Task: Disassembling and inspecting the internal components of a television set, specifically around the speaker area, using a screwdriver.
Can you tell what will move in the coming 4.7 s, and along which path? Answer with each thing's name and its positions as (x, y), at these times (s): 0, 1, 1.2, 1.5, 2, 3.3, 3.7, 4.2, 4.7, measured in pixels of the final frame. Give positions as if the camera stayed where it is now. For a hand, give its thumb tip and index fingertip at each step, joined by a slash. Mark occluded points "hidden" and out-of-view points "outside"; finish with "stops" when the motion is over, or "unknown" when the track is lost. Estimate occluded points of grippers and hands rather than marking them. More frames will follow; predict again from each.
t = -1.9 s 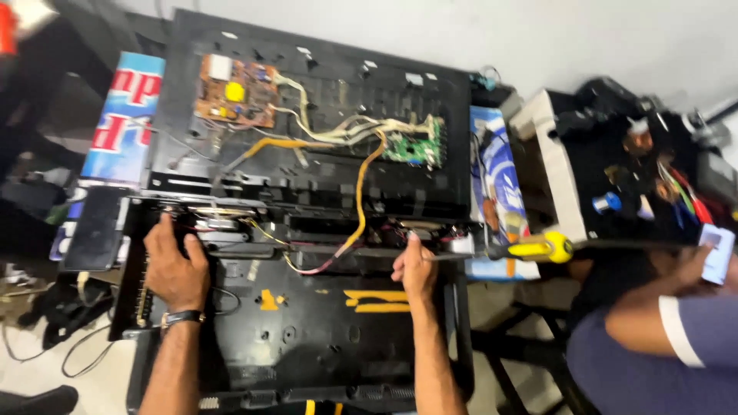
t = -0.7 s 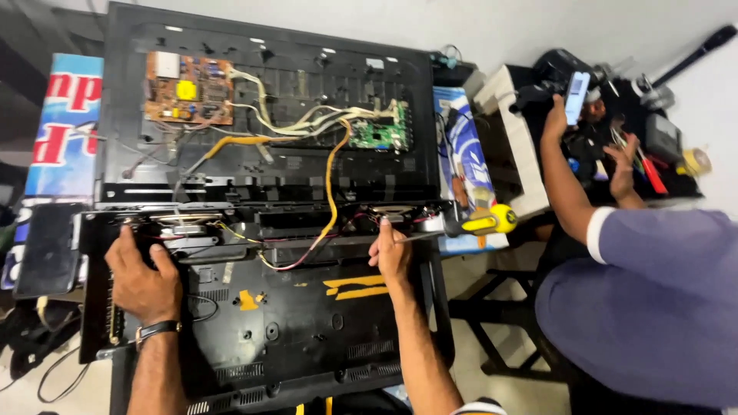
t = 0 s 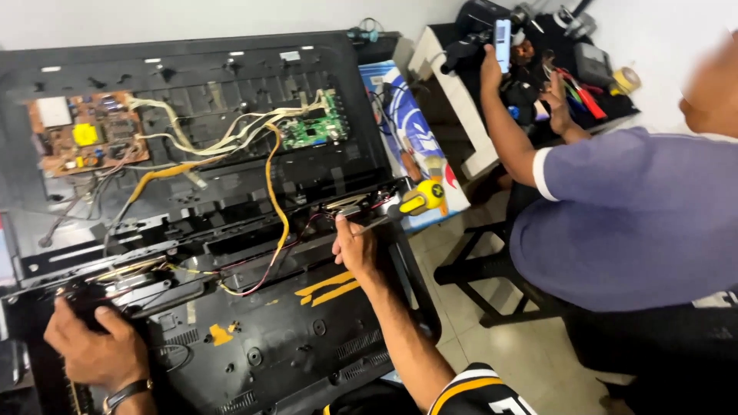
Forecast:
yellow and black screwdriver: (401, 209) (398, 200) (404, 185) (410, 185) (414, 188) (423, 188) (424, 189) (428, 185) (430, 185)
left hand: (100, 308)/(57, 297) (99, 307)/(51, 297) (99, 309)/(53, 301) (99, 311)/(51, 303) (133, 275)/(101, 270) (259, 191)/(250, 195) (265, 188)/(255, 193) (268, 183)/(260, 188) (272, 188)/(260, 191)

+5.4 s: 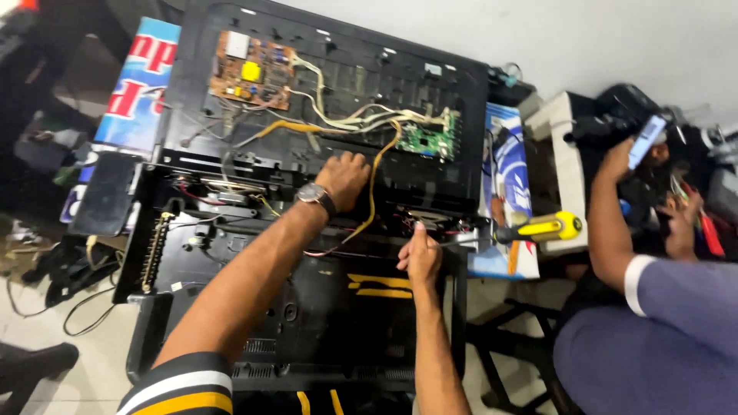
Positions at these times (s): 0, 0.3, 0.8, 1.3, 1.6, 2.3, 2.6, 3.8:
yellow and black screwdriver: (515, 232) (510, 232) (503, 219) (505, 220) (509, 221) (514, 223) stops
left hand: (351, 192)/(361, 174) (344, 206)/(360, 172) (344, 208)/(357, 171) stops

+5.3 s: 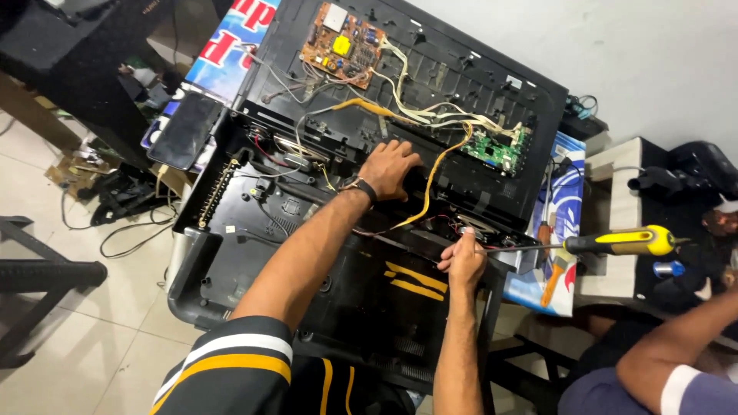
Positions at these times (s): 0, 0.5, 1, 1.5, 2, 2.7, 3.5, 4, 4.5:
yellow and black screwdriver: (588, 244) (587, 235) (581, 235) (570, 246) (575, 249) (575, 248) (570, 248) stops

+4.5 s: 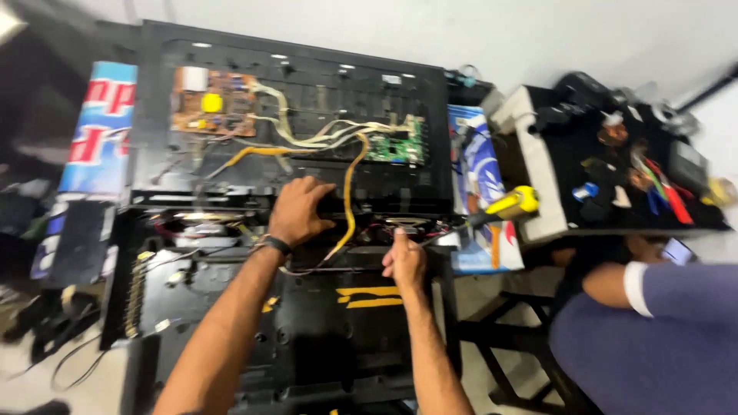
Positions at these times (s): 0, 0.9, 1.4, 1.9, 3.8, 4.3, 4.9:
left hand: (331, 227)/(331, 187) (342, 225)/(334, 186) (340, 228)/(336, 186) (337, 230)/(332, 189) (332, 230)/(325, 191) (332, 228)/(324, 189) (326, 229)/(316, 191)

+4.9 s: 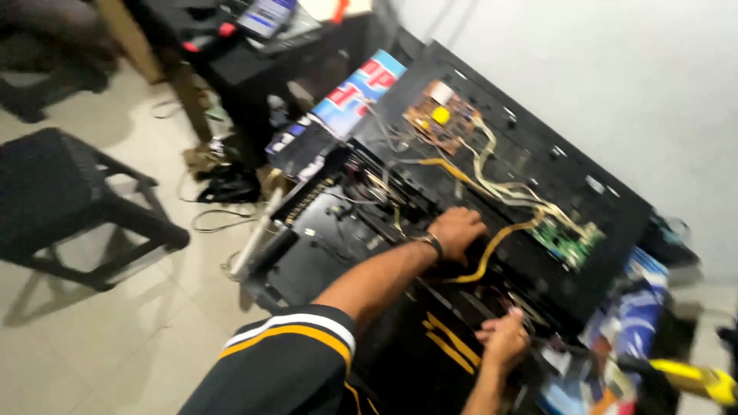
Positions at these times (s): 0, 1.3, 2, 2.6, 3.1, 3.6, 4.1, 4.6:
yellow and black screwdriver: (652, 369) (647, 371) (619, 372) (668, 360) outside outside (729, 275) (723, 274)
right hand: (522, 310)/(486, 327) (526, 312)/(493, 326) (519, 312)/(494, 331) (637, 328)/(629, 319) outside (737, 258)/(701, 256) (709, 259)/(677, 258) (706, 259)/(672, 258)

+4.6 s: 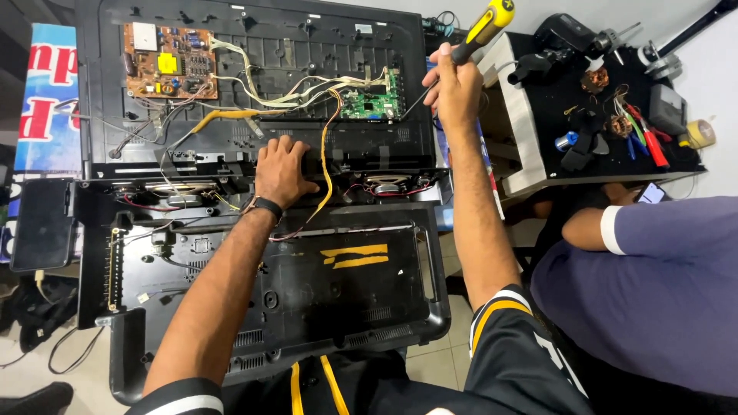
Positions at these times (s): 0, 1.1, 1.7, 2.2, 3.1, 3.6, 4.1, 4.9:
right hand: (446, 48)/(429, 64) (446, 49)/(429, 64) (443, 48)/(426, 64) (443, 43)/(474, 26) unknown

